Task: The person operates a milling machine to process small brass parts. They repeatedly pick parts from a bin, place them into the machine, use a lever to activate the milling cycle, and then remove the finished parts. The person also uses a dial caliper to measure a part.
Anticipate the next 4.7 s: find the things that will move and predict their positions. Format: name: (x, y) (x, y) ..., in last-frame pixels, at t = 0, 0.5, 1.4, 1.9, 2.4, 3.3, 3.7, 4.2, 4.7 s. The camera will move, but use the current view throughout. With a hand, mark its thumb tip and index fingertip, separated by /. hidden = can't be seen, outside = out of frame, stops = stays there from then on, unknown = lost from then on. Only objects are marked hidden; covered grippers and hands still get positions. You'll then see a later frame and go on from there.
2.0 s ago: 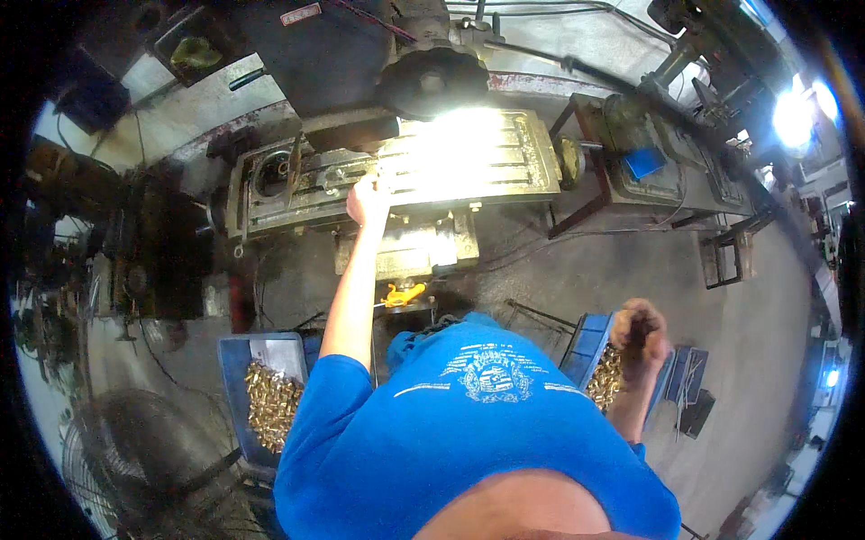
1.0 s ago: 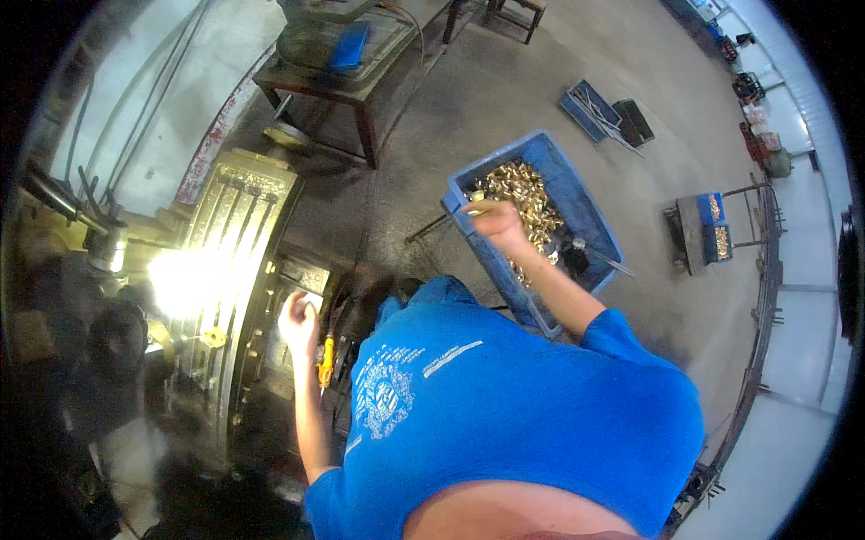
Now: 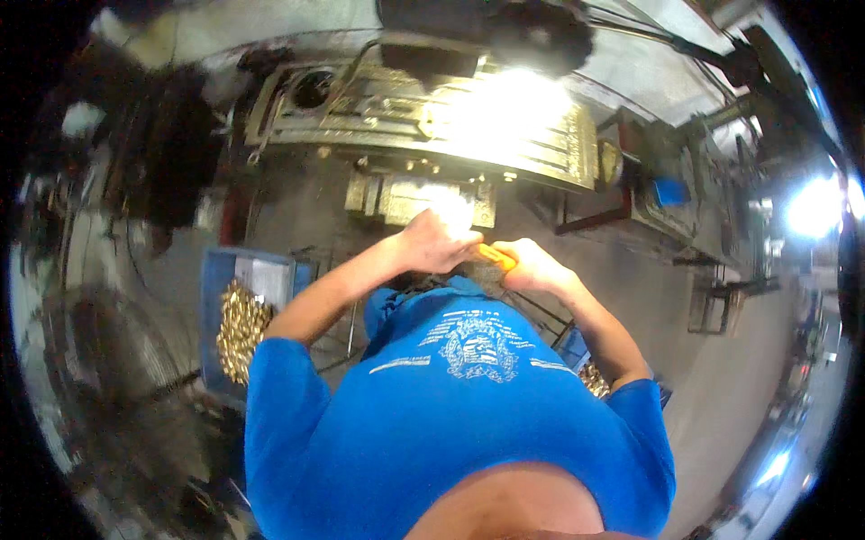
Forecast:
yellow air blow gun: (493, 255) (502, 223) (430, 242) (398, 245) stops
small brass part: hidden hidden hidden hidden hidden hidden (298, 240) (443, 228) (459, 216)
left hand: (470, 254)/(470, 239) (424, 214)/(427, 208) (411, 244)/(413, 235) (376, 239)/(373, 229) (242, 299)/(238, 297) (238, 309)/(232, 307) (301, 248)/(298, 246) (445, 237)/(445, 230) (452, 215)/(458, 200)
right hand: (505, 279)/(493, 261) (512, 248)/(516, 237) (470, 264)/(465, 239) (651, 436)/(637, 432) (448, 454)/(461, 440) (432, 266)/(418, 265) (420, 268)/(395, 248) (468, 259)/(446, 224) (467, 239)/(462, 204)

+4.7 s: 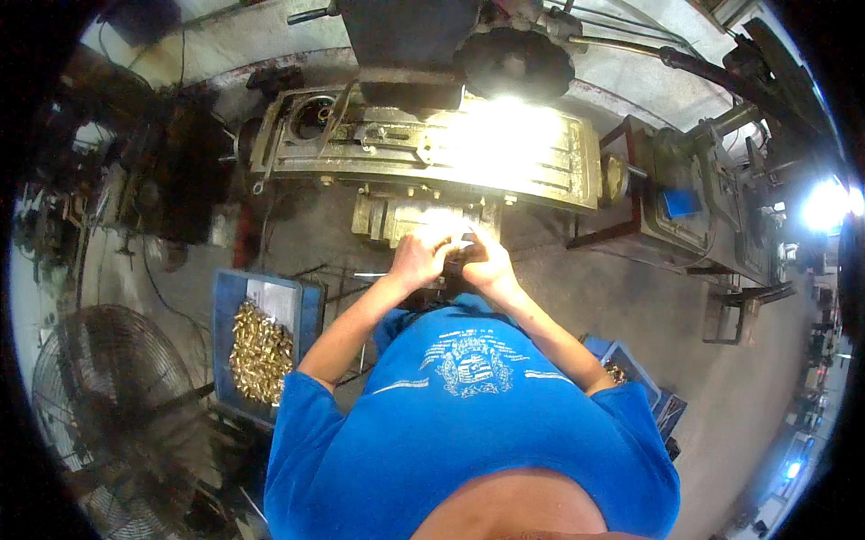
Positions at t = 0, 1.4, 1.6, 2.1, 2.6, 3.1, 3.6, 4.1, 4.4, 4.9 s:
long black feed lever: (737, 81) hidden (684, 200) (601, 217) (573, 221) (566, 221) (563, 218) (558, 214) stops
small brass part: (457, 243) (425, 147) (419, 146) (424, 144) (416, 147) stops
left hand: (450, 242)/(455, 227) (436, 145)/(413, 160) (433, 146)/(412, 160) (436, 148)/(416, 160) (432, 147)/(408, 160) stops

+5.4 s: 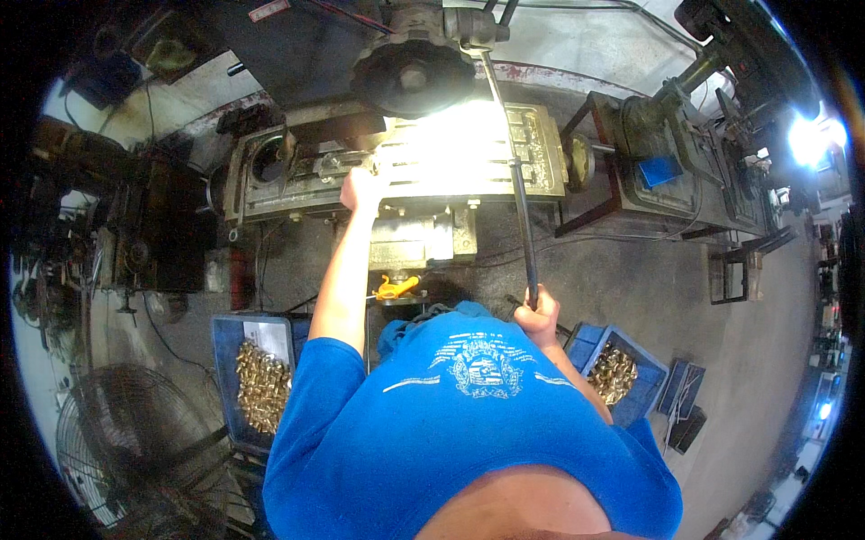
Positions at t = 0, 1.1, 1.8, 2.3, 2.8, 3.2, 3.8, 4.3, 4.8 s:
long black feed lever: (522, 205) (521, 204) (520, 204) (520, 204) (520, 205) (520, 204) (522, 205) outside hidden
small brass part: (373, 167) (372, 168) (372, 168) (372, 168) (371, 169) (372, 167) (372, 166) (378, 168) (410, 196)
left hand: (390, 163)/(370, 182) (389, 163)/(369, 183) (390, 163)/(370, 181) (392, 164)/(369, 183) (389, 162)/(369, 182) (390, 163)/(369, 180) (390, 162)/(368, 180) (392, 165)/(375, 181) (400, 161)/(395, 163)
right hand: (523, 304)/(529, 304) (524, 303)/(528, 303) (522, 302)/(528, 302) (523, 302)/(527, 301) (520, 300)/(526, 299) (519, 298)/(524, 296) (519, 302)/(526, 300) (710, 409)/(685, 363) (617, 381)/(610, 357)

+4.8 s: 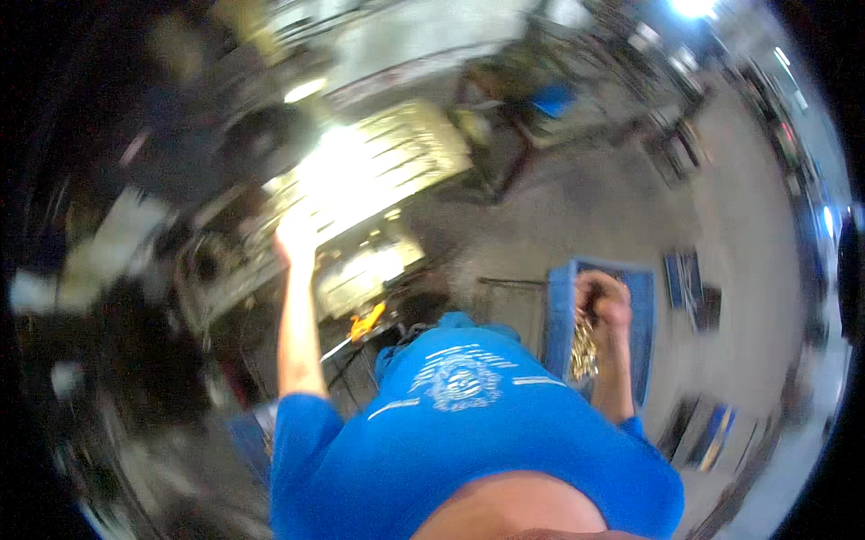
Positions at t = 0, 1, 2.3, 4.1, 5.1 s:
dial caliper: hidden (622, 360) (406, 257) (416, 263) (431, 268)
small brass part: (337, 235) (438, 264) (386, 307) (393, 295) (407, 298)
left hand: (313, 210)/(311, 213) (426, 261)/(438, 251) (384, 315)/(384, 299) (390, 299)/(395, 289) (406, 302)/(408, 295)
right hand: (597, 302)/(580, 283) (621, 374)/(622, 363) (443, 299)/(405, 275) (457, 289)/(459, 279) (468, 293)/(477, 288)

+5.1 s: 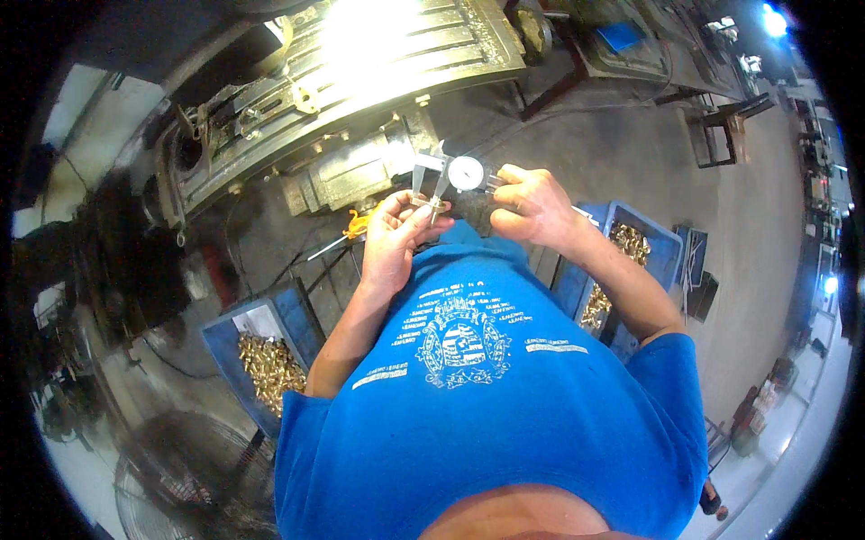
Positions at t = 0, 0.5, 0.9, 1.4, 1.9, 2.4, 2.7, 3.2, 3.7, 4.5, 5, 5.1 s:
yellow air blow gun: (357, 225) (357, 225) (357, 225) (357, 225) (362, 223) (367, 220) (388, 216) (409, 126) (402, 173) (382, 211) (382, 210) (375, 217)
dial caliper: (465, 173) (510, 179) (636, 273) (610, 332) (613, 328) hidden hidden hidden hidden hidden hidden hidden
small brass part: (428, 204) (466, 195) (580, 227) hidden hidden hidden hidden hidden hidden hidden hidden hidden
left hand: (427, 208)/(429, 200) (470, 201)/(471, 194) (579, 236)/(575, 227) (597, 255)/(599, 244) (478, 196)/(476, 192) (355, 246)/(346, 229) (368, 238)/(361, 235) (279, 189)/(267, 182) (362, 204)/(356, 178) (362, 235)/(359, 216) (368, 222)/(363, 217) (355, 227)/(349, 219)
right hand: (505, 214)/(515, 210) (534, 229)/(543, 227) (609, 299)/(611, 298) (596, 344)/(600, 348) (612, 340)/(617, 341) (571, 239)/(568, 215) (471, 218)/(447, 187) (440, 152)/(441, 138) (433, 185)/(424, 177) (396, 215)/(380, 208) (454, 197)/(436, 184) (461, 194)/(443, 181)

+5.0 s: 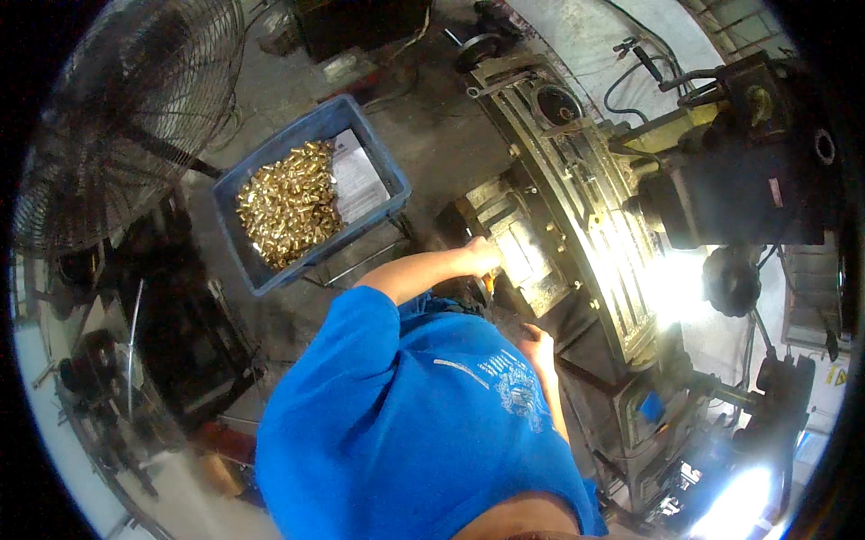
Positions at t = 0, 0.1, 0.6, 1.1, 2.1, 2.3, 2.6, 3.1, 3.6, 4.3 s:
long black feed lever: (776, 390) (776, 390) (776, 390) (776, 390) (776, 390) (776, 390) (776, 390) (776, 390) (766, 418) (651, 388)
small brass part: hidden hidden hidden hidden (564, 288) (570, 295) (594, 217) (593, 212) stops
left hand: (479, 272)/(481, 266) (479, 264)/(483, 256) (323, 164)/(325, 156) (321, 170)/(319, 167) (556, 286)/(566, 282) (567, 292)/(575, 287) (586, 225)/(581, 222) (597, 222)/(591, 215) (593, 226)/(571, 216) (596, 223)/(574, 214)
right hand: (523, 343)/(525, 324) (527, 347)/(529, 329) (523, 358)/(525, 343) (518, 359)/(523, 346) (547, 317)/(567, 276) (560, 319)/(587, 290) (547, 363)/(563, 341) (568, 406)/(584, 386) unknown

